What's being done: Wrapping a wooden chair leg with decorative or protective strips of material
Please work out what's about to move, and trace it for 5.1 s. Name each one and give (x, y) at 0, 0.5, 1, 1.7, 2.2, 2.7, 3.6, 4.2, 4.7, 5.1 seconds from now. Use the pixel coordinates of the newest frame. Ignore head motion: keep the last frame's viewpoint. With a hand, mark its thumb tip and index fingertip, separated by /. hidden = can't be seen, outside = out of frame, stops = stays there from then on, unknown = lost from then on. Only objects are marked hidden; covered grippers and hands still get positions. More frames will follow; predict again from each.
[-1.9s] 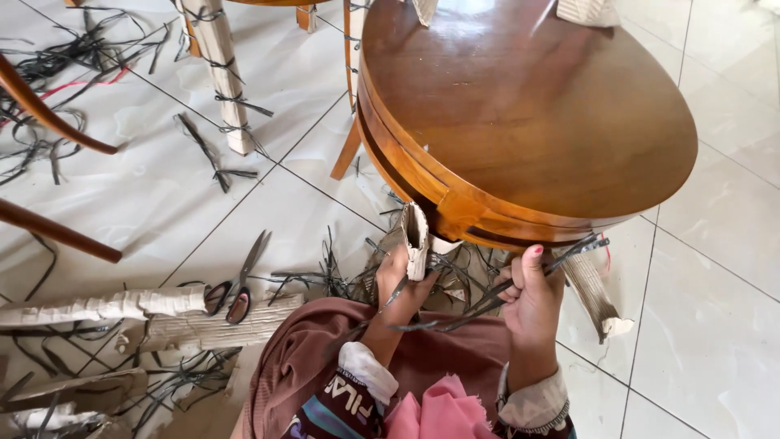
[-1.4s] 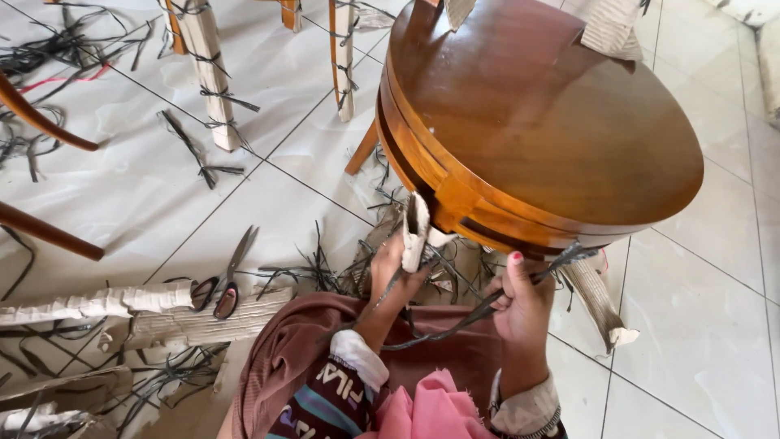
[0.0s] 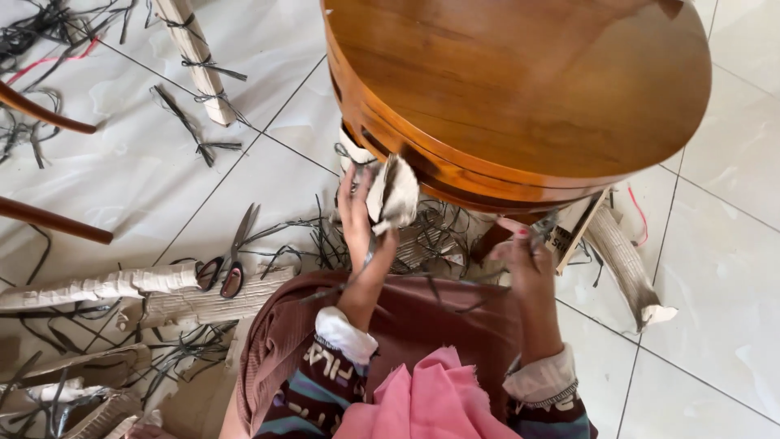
round wooden chair: (518, 91) (487, 96) (541, 111) (561, 86) (521, 79) (422, 87) stops
corrugated cardboard sleeve: (392, 201) (405, 216) (379, 187) (365, 149) (339, 155) (451, 264) (482, 275) (457, 259) (435, 234) (430, 226)
black plastic tie string: (526, 238) (537, 232) (528, 250) (498, 243) (468, 231) hidden hidden hidden hidden (474, 244)
left hand: (388, 209)/(371, 166) (469, 229)/(424, 227) (448, 212)/(420, 235) (414, 154)/(397, 190) (396, 161)/(368, 172) (431, 283)/(431, 241) (423, 255)/(411, 245) (421, 276)/(418, 238) (400, 242)/(397, 232) (423, 238)/(402, 214)
right hand: (522, 230)/(501, 229) (522, 228)/(520, 206) (495, 247)/(506, 255) (457, 240)/(489, 218) (421, 226)/(463, 211) (411, 255)/(449, 235) (431, 279)/(449, 263) (417, 261)/(438, 248) (443, 254)/(457, 263) (451, 236)/(465, 228)

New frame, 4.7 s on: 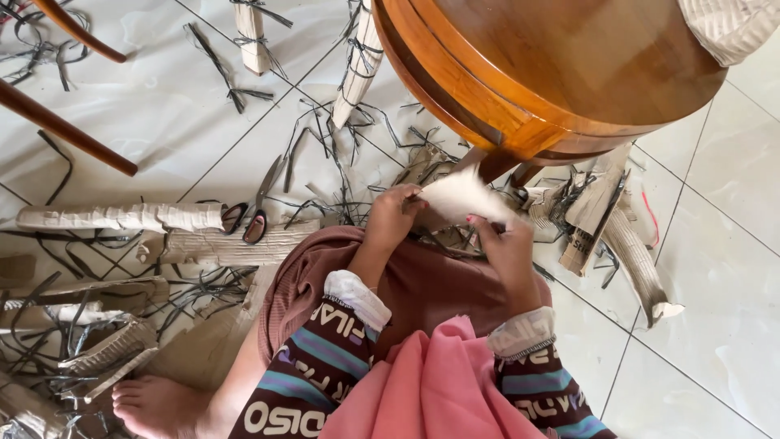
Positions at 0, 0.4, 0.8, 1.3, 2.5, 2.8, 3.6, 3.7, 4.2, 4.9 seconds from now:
corrugated cardboard sleeve: (461, 201) (458, 193) (477, 172) (451, 155) (464, 160) (465, 164) (471, 169) (473, 170) (469, 171) (459, 165)
black plastic tie string: hidden (496, 213) (533, 191) (504, 200) (538, 191) (548, 174) (505, 217) (497, 223) (545, 215) (497, 188)
left hand: (425, 208)/(423, 197) (455, 199)/(435, 177) (457, 175)/(435, 154) (432, 163)/(446, 141) (467, 176)/(447, 138) (465, 181)/(449, 139) (469, 183)/(456, 133) (471, 183)/(460, 136) (474, 184)/(459, 138) (461, 174)/(450, 136)
right hand: (468, 219)/(480, 228) (476, 204)/(488, 198) (481, 174)/(515, 182) (470, 186)/(497, 152) (543, 166)/(543, 141) (541, 154)/(547, 169) (513, 216)/(476, 208) (503, 220)/(469, 203) (545, 201)/(537, 189) (500, 178)/(502, 169)

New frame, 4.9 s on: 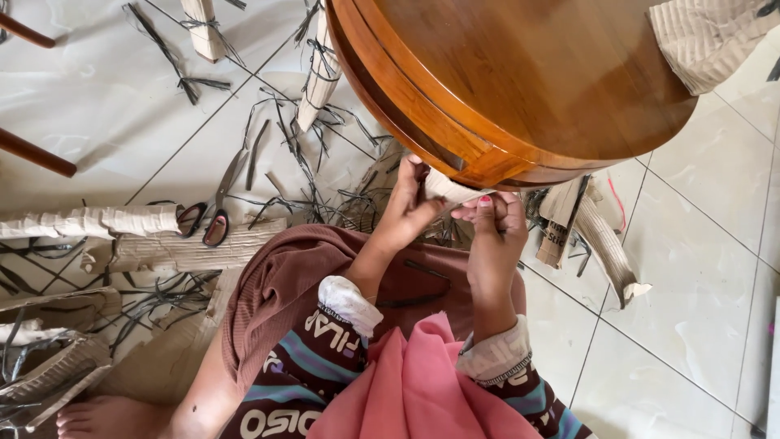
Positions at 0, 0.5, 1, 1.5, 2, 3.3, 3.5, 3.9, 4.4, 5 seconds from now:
black plastic tie string: (485, 210) (486, 205) (435, 193) (450, 222) (453, 221) (462, 216) (459, 217) (455, 207) (446, 205) (443, 204)
left hand: (450, 198)/(438, 157) (438, 179)/(441, 142) (436, 181)/(431, 173) (444, 202)/(452, 199) (454, 209)/(464, 210) (453, 219)/(450, 226) (454, 221)/(450, 223) (432, 199)/(429, 203) (429, 198)/(425, 205) (449, 200)/(454, 198)
right hand: (488, 200)/(490, 190) (472, 188)/(470, 177) (476, 192)/(468, 192) (466, 199)/(460, 203) (449, 226)/(451, 228) (474, 222)/(469, 202) (473, 216)/(466, 202) (500, 214)/(481, 209) (474, 203)/(463, 207) (473, 194)/(462, 197)

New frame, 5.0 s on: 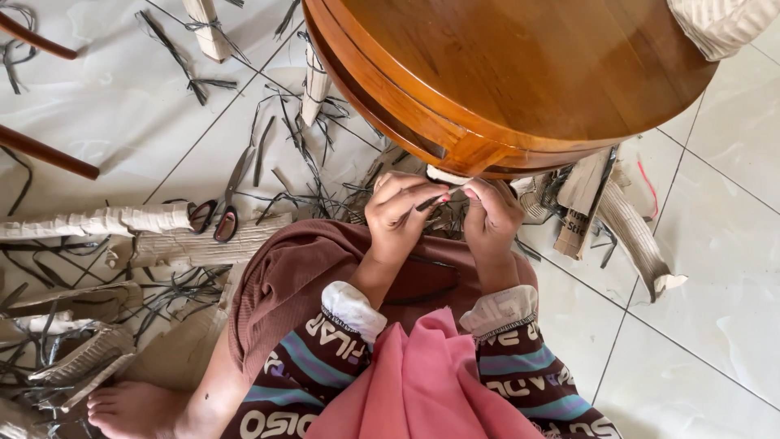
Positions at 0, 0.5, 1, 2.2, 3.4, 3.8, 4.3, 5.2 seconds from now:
black plastic tie string: (444, 195) (469, 203) (464, 202) (461, 189) (449, 187) stops
black plastic tie string: (431, 280) (431, 280) (431, 280) (431, 280) (429, 259) (431, 252) (496, 246) (447, 217)
left hand: (442, 193)/(448, 191) (454, 192)/(462, 198) (458, 200)/(463, 202) (456, 203)/(424, 170) (410, 255)/(416, 246) (423, 248)/(430, 255) (389, 213)/(393, 210) (401, 196)/(399, 189)
right hand: (472, 184)/(462, 188) (487, 216)/(474, 221) (472, 206)/(463, 205) (471, 195)/(463, 198) (449, 273)/(448, 263) (442, 264)/(438, 257) (521, 239)/(521, 236) (459, 199)/(455, 201)

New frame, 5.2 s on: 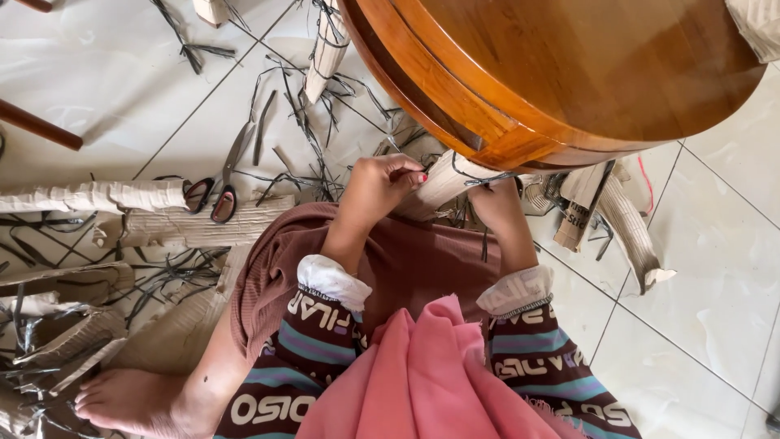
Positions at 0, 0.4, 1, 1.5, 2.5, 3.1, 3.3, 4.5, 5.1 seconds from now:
black plastic tie string: (469, 201) (448, 204) (454, 220) (451, 201) (451, 209) (460, 192) (454, 189) (466, 191) (461, 197)
left hand: (423, 178)/(422, 171) (429, 205)/(429, 203) (448, 212)/(458, 211) (451, 201)/(453, 194) (449, 202)/(446, 209) (437, 193)/(444, 225) (426, 182)/(435, 208) (459, 197)/(457, 192) (455, 185)/(462, 193)
right hand: (478, 183)/(474, 186) (463, 207)/(460, 204) (451, 226)/(456, 215) (457, 208)/(447, 209) (460, 214)/(457, 210) (481, 181)/(482, 186) (490, 174)/(488, 175) (476, 182)/(478, 182) (480, 185)/(485, 185)

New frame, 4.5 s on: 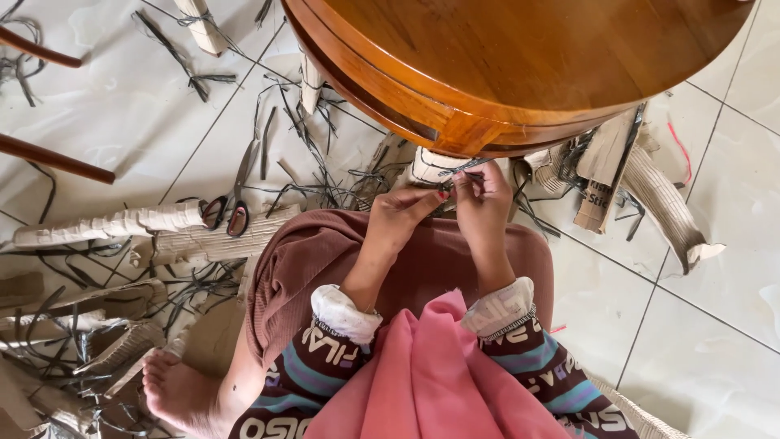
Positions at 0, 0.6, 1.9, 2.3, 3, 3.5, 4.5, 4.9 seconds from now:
black plastic tie string: (448, 184) (441, 192) (452, 202) (446, 197) (442, 183) (443, 185) (433, 188) (433, 188)
left hand: (441, 192)/(439, 186) (435, 180)/(443, 187) (447, 191)/(446, 185) (448, 193)/(444, 187) (444, 187)/(440, 180) (440, 188)/(438, 182) (425, 222)/(422, 211) (412, 280)/(413, 259)
right hand: (461, 174)/(462, 173) (460, 177)/(464, 178) (465, 202)/(468, 196) (449, 192)/(449, 188) (450, 185)/(452, 181) (448, 189)/(452, 183) (497, 168)/(499, 161) (436, 217)/(441, 207)

